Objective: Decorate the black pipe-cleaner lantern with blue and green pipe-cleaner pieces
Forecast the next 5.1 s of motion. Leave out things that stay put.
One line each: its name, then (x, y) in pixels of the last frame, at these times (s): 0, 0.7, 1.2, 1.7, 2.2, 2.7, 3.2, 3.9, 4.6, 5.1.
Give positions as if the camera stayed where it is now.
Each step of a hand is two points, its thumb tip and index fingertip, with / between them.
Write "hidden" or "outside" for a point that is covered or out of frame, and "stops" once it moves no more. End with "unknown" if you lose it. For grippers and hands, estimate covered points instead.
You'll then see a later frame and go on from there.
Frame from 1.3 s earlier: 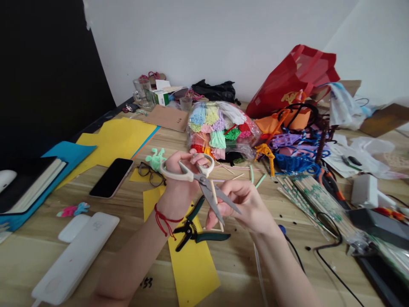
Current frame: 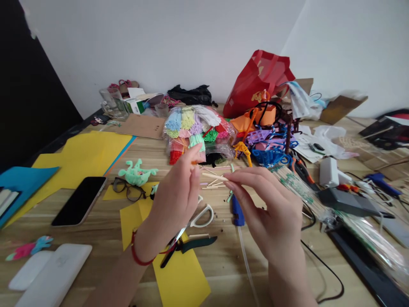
thin wooden stick: (213, 177) (208, 173) (204, 168) (204, 165) (201, 166) (186, 163) (190, 163) (199, 167) stops
light green pipe cleaner: (232, 168) (232, 168) (232, 168) (232, 168) (232, 168) (232, 168) (233, 171) (228, 161) (247, 185) (239, 177)
blue hot glue gun: (238, 213) (238, 213) (238, 213) (238, 213) (238, 213) (238, 213) (238, 213) (238, 213) (245, 212) (259, 215)
left hand: (198, 174)/(207, 150) (202, 172)/(198, 184) (195, 169)/(197, 183) (199, 166)/(197, 178) (189, 167)/(198, 164) (184, 167)/(188, 165) (187, 168)/(191, 165) (196, 171)/(199, 166) (199, 171)/(204, 165) (207, 180)/(211, 178)
right hand: (230, 185)/(224, 181) (216, 177)/(209, 173) (213, 172)/(206, 169) (213, 169)/(206, 166) (212, 173)/(206, 163) (196, 187)/(196, 182) (224, 174)/(226, 170) (226, 163)/(225, 152) (262, 226)/(244, 202) (267, 227)/(260, 203)

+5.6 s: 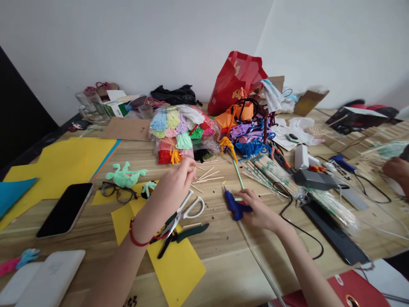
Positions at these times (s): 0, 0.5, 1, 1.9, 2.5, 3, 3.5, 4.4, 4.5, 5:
light green pipe cleaner: (211, 158) (204, 151) (188, 168) (188, 163) (187, 159) (185, 161) (187, 159) (190, 174) (186, 172) (187, 171)
blue hot glue gun: (235, 206) (229, 213) stops
left hand: (192, 172)/(197, 170) (179, 162)/(178, 160) (181, 165)/(167, 164) (182, 169)/(181, 156) (182, 163)/(189, 160) (180, 162)/(164, 157) (182, 162)/(167, 163) (179, 163)/(186, 163) (181, 163)/(182, 155) (180, 168)/(182, 170)
right hand: (245, 212)/(231, 195) (202, 153)/(188, 155) (189, 171)/(187, 169) (189, 165)/(186, 164) (188, 164)/(187, 162) (188, 165)/(183, 161) (187, 161)/(187, 161) (186, 163)/(187, 165) (187, 161)/(189, 163) (186, 170)/(188, 171)

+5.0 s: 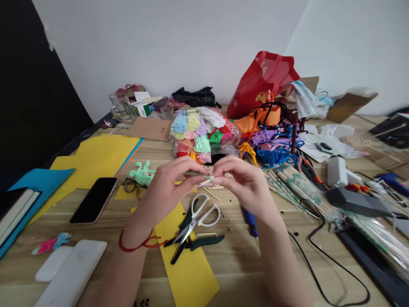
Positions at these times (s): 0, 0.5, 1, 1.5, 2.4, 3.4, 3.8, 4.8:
light green pipe cleaner: (210, 179) (213, 164) (213, 165) (211, 167) (212, 176) (214, 175) (209, 170) (215, 175)
left hand: (204, 176)/(207, 179) (209, 172)/(212, 174) (213, 164)/(210, 170) (209, 168)/(203, 172) (215, 177)/(206, 177) (212, 171)/(208, 172) (208, 165)/(203, 167) (215, 175)/(208, 176)
right hand: (212, 180)/(214, 182) (221, 166)/(216, 167) (223, 168)/(218, 167) (216, 171)/(211, 169) (212, 174)/(216, 187) (213, 175)/(221, 190) (210, 178)/(208, 178) (216, 174)/(234, 191)

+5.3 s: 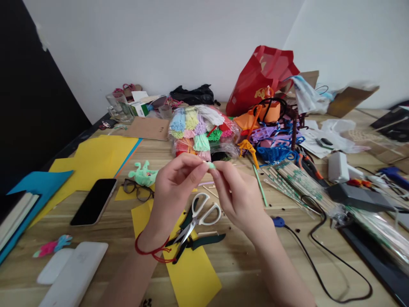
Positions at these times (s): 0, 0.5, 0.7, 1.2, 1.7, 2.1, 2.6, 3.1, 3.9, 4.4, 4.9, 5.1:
light green pipe cleaner: (211, 166) (211, 175) (210, 169) (212, 178) (209, 170) (210, 182) (206, 178) (205, 188) (204, 175) (206, 172) (207, 169) (207, 168)
left hand: (208, 166)/(206, 172) (211, 173)/(210, 175) (209, 169)/(208, 173) (212, 176)/(211, 178) (210, 171)/(207, 173) (209, 180)/(209, 180) (206, 179)/(207, 174) (203, 184)/(201, 186) (203, 176)/(200, 175) (204, 172)/(203, 174) (206, 170)/(201, 175) (207, 169)/(201, 174)
right hand: (212, 174)/(210, 181) (212, 173)/(220, 197) (209, 180)/(206, 182) (214, 175)/(228, 198) (211, 180)/(205, 183) (211, 181)/(226, 204) (208, 183)/(211, 207) (207, 184)/(225, 212) (211, 183)/(206, 177) (215, 177)/(210, 177) stops

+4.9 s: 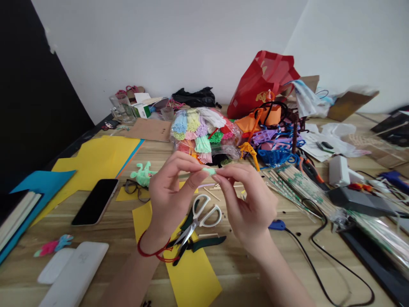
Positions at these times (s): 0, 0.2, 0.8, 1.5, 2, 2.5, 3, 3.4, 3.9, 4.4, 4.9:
right hand: (218, 177)/(215, 177) (218, 176)/(215, 176) (215, 174)/(213, 176) (215, 174)/(211, 176) (212, 174)/(209, 173) (209, 174)/(212, 172) (209, 173)/(213, 173) (212, 175)/(218, 175) (215, 174)/(221, 175) stops

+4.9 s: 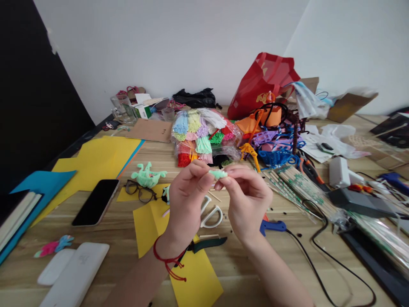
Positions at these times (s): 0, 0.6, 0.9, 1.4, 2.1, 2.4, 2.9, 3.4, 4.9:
white-handled scissors: (202, 222) (202, 222) (202, 222) (202, 222) (202, 222) (202, 222) (202, 222) (202, 222) (238, 230)
light green pipe cleaner: (218, 174) (217, 177) (217, 179) (218, 182) (216, 179) (218, 174) (219, 176) (217, 166) (240, 183)
left hand: (215, 173)/(210, 184) (213, 180)/(210, 189) (212, 182)/(210, 187) (216, 185)/(212, 190) (216, 179)/(212, 185) (214, 177)/(218, 175) (191, 177)/(219, 169) (214, 176)/(214, 164) (230, 191)/(215, 169)
right hand: (221, 175)/(226, 178) (221, 174)/(224, 181) (220, 176)/(225, 181) (221, 180)/(222, 184) (221, 181)/(217, 180) (223, 176)/(219, 178) (223, 171)/(222, 186) (215, 170)/(217, 189) (227, 237)/(235, 217)

